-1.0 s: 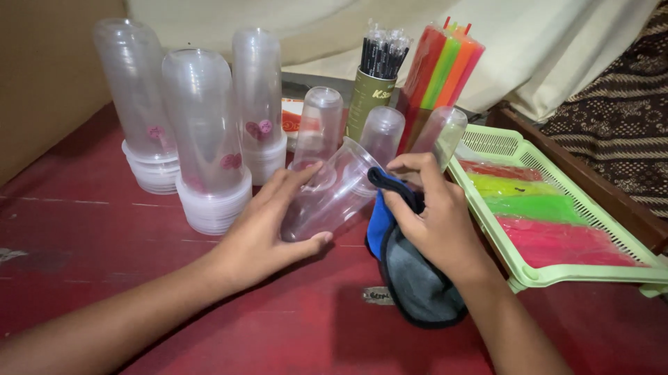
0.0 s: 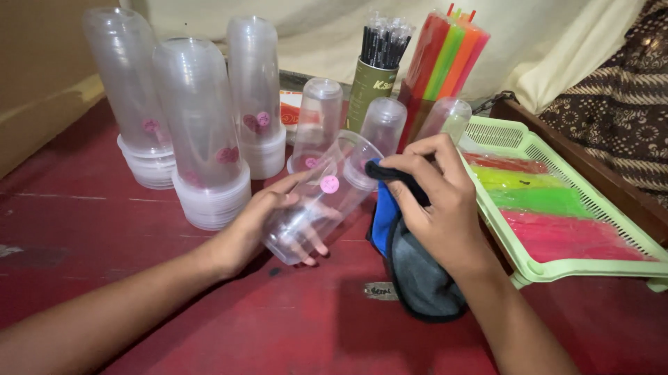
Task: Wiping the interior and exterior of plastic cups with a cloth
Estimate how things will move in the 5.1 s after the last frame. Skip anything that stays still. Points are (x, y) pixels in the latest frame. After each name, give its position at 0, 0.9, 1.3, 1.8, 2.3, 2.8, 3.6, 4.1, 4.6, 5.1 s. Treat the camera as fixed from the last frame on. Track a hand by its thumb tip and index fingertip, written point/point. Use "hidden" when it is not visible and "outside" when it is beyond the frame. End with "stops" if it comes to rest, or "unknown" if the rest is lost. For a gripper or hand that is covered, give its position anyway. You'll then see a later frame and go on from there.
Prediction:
clear plastic cup with pink sticker: (322, 199) (322, 186) (324, 193) (321, 188) (318, 182) (319, 178) (328, 202) (316, 189) (315, 184) (333, 199)
blue and gray cloth: (414, 256) (411, 275) (408, 257) (410, 272) (412, 265) (408, 260) (412, 263) (414, 258) (410, 260) (405, 258)
left hand: (300, 201)/(325, 167) (296, 186)/(313, 157) (300, 192)/(314, 162) (294, 192)/(313, 155) (291, 186)/(319, 156) (291, 188)/(311, 147) (305, 211)/(320, 162) (291, 199)/(304, 153) (293, 200)/(303, 144) (314, 219)/(322, 156)
right hand: (389, 174)/(383, 163) (338, 220)/(309, 209) (385, 170)/(366, 146) (325, 236)/(297, 222) (332, 246)/(299, 259) (323, 249)/(295, 253) (388, 180)/(362, 157) (335, 227)/(308, 209) (340, 231)/(307, 219) (389, 183)/(384, 163)

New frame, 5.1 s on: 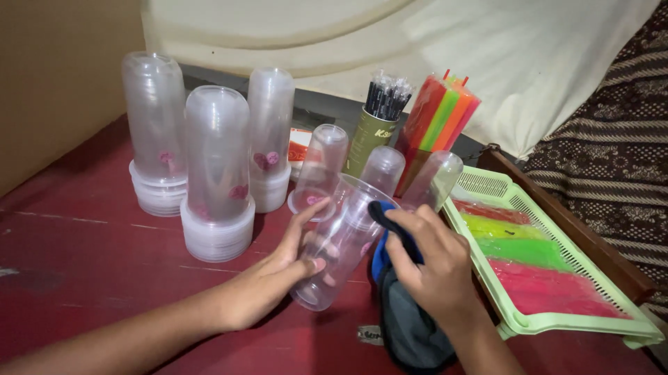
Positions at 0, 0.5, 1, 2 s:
clear plastic cup with pink sticker: (338, 243) (319, 223) (327, 227) (319, 220)
left hand: (320, 261)/(330, 201) (304, 235)/(305, 183) (304, 243)/(315, 188) (302, 236)/(301, 180)
right hand: (392, 232)/(389, 214) (318, 296)/(298, 292) (349, 258)/(331, 245) (324, 289)/(299, 284)

